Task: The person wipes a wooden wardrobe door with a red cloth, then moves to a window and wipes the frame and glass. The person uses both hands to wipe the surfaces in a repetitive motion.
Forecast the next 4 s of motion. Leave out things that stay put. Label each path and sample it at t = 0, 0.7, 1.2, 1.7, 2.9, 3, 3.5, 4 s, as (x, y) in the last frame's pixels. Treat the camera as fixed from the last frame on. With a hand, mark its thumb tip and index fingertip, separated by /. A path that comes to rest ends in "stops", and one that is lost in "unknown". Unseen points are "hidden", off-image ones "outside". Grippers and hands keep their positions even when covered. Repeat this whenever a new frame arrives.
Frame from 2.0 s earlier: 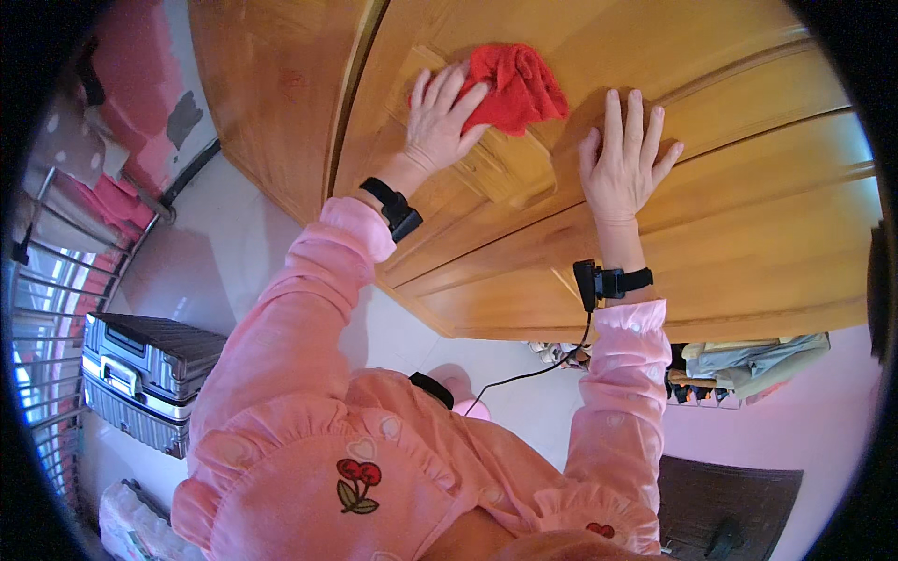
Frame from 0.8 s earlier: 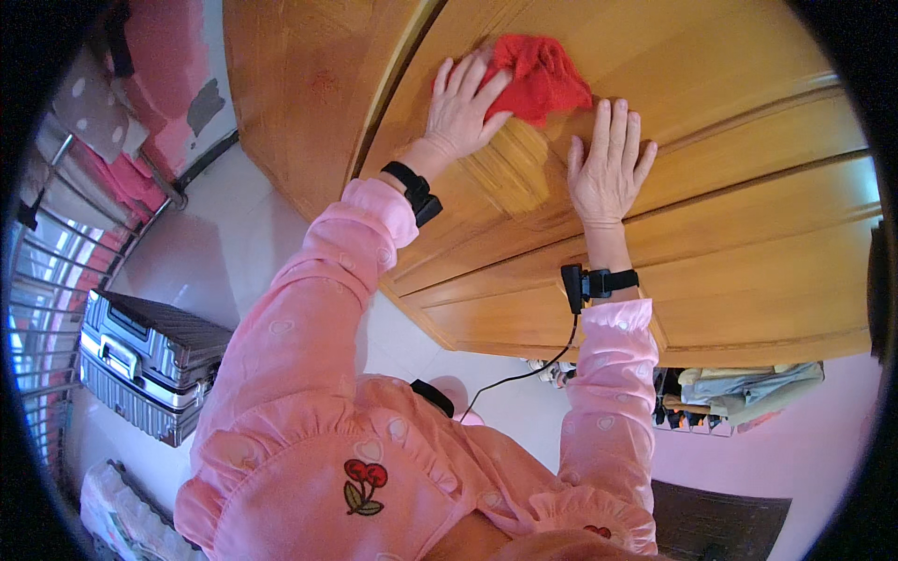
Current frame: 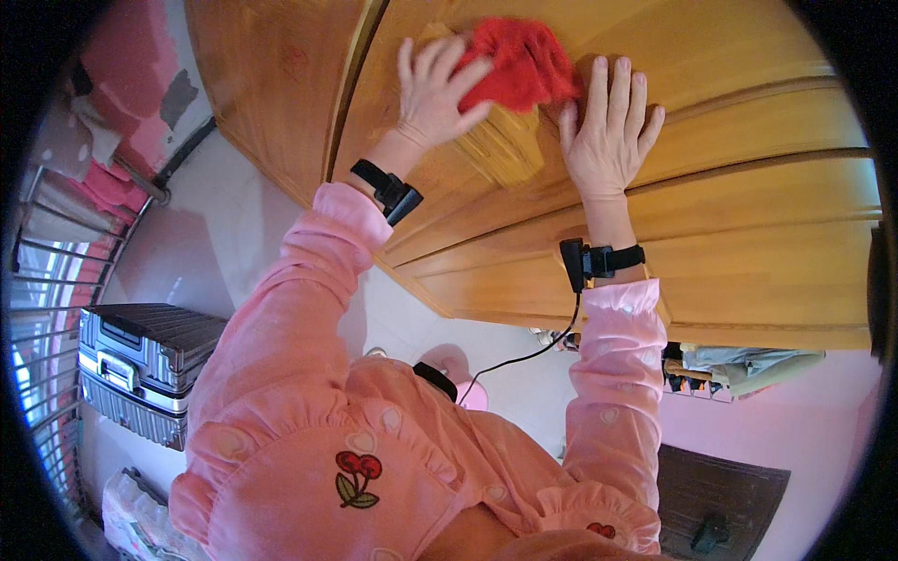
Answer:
red cloth: (516, 63) (478, 104) (461, 155) (416, 118) (477, 70) (511, 71) (466, 48) (456, 39)
left hand: (489, 103)/(488, 64) (472, 143)/(452, 111) (479, 170)/(449, 149) (434, 128)/(424, 113) (492, 108)/(463, 69) (504, 123)/(487, 80) (473, 85)/(449, 43) (458, 72)/(434, 30)
right hand: (566, 104)/(595, 61) (569, 97)/(596, 58) (567, 95)/(593, 57) (568, 95)/(593, 58) (565, 94)/(591, 54) (563, 95)/(590, 56) (567, 96)/(591, 58) (518, 142)/(527, 106)

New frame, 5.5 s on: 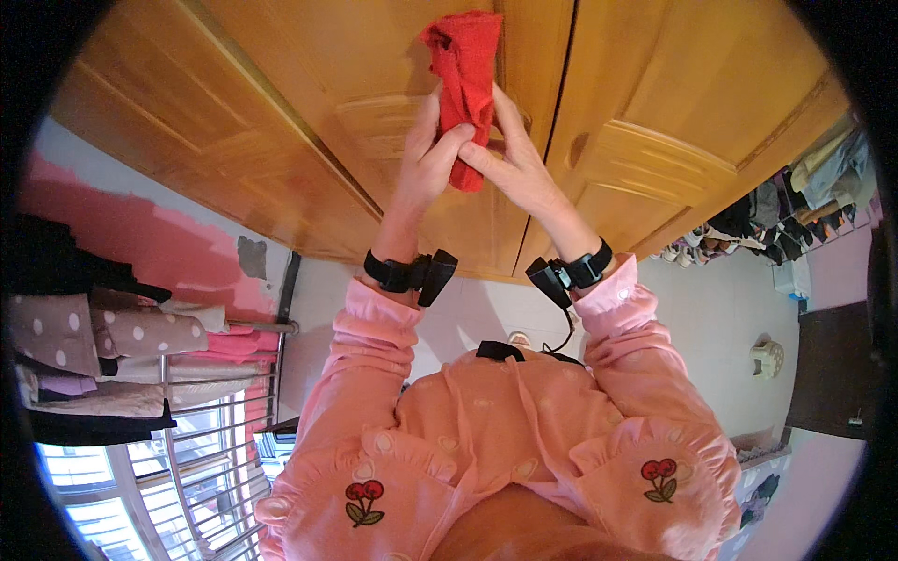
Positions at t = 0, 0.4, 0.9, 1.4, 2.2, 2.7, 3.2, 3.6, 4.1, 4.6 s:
red cloth: (464, 81) (543, 67) (513, 140) (440, 131) (394, 397) (381, 528) (369, 558) outside outside outside
left hand: (466, 126)/(456, 80) (507, 120)/(495, 68) (485, 168)/(480, 114) (416, 219)/(383, 182) (375, 423)/(379, 380) (367, 546)/(364, 525) outside/(353, 559) outside outside outside
right hand: (459, 148)/(476, 80) (553, 125)/(554, 75) (539, 171)/(514, 137) (483, 152)/(447, 132) (408, 394)/(394, 394) outside outside outside unknown

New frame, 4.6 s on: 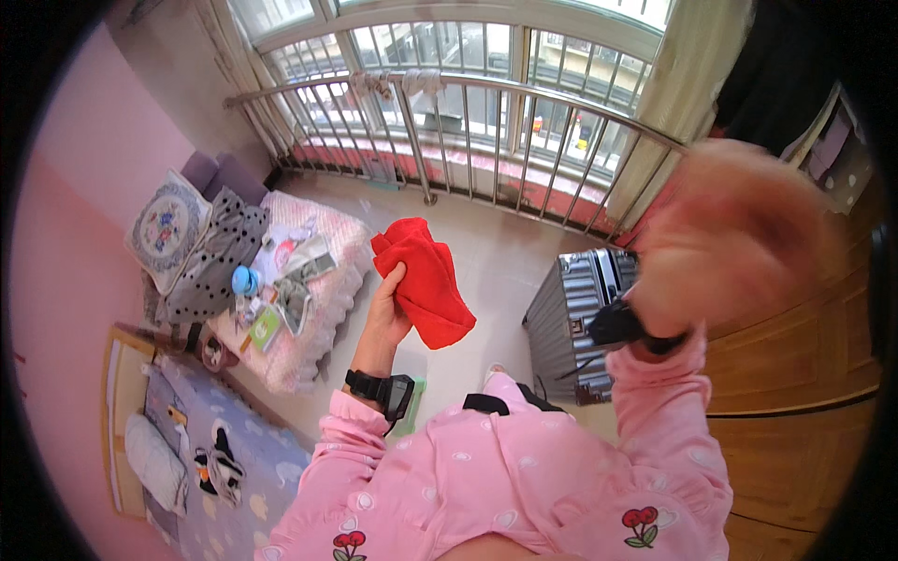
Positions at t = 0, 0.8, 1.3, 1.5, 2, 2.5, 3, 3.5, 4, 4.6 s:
red cloth: (424, 282) (512, 79) (570, 47) (583, 30) outside outside (528, 9) (540, 1) outside outside
left hand: (399, 262)/(415, 252) (501, 57)/(502, 53) (519, 9)/(528, 15) (519, 2)/(525, 7) outside (515, 1)/outside (501, 9)/(502, 9) (503, 15)/(505, 13) outside outside
right hand: (615, 214)/(653, 156) (522, 66)/(512, 68) (579, 33)/(577, 34) (587, 13)/(590, 14) (553, 12)/(543, 2) outside (527, 20)/(512, 12) (542, 11)/(533, 1) outside outside

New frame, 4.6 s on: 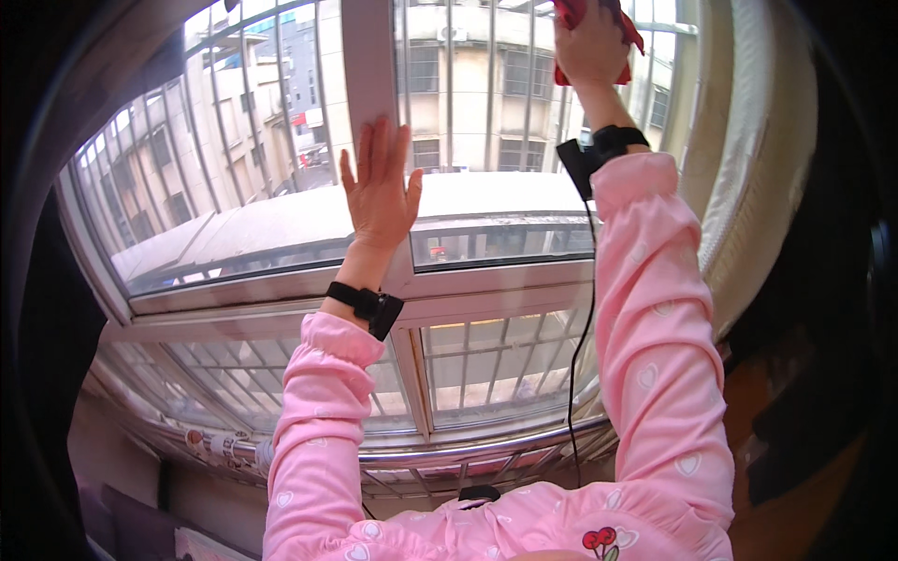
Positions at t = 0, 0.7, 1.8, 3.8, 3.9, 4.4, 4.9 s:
red cloth: (596, 28) (712, 150) (697, 195) (609, 221) (576, 235) (585, 185) (544, 147)
left hand: (416, 170)/(403, 124) (512, 184)/(528, 149) (526, 182)/(541, 149) (528, 275)/(548, 244) (529, 278)/(544, 245) (530, 278)/(550, 247) (532, 279)/(551, 248)
right hand: (549, 9)/outside (707, 152)/(717, 135) (686, 203)/(700, 187) (581, 240)/(597, 213) (558, 262)/(565, 232) (568, 212)/(577, 180) (541, 182)/(534, 148)

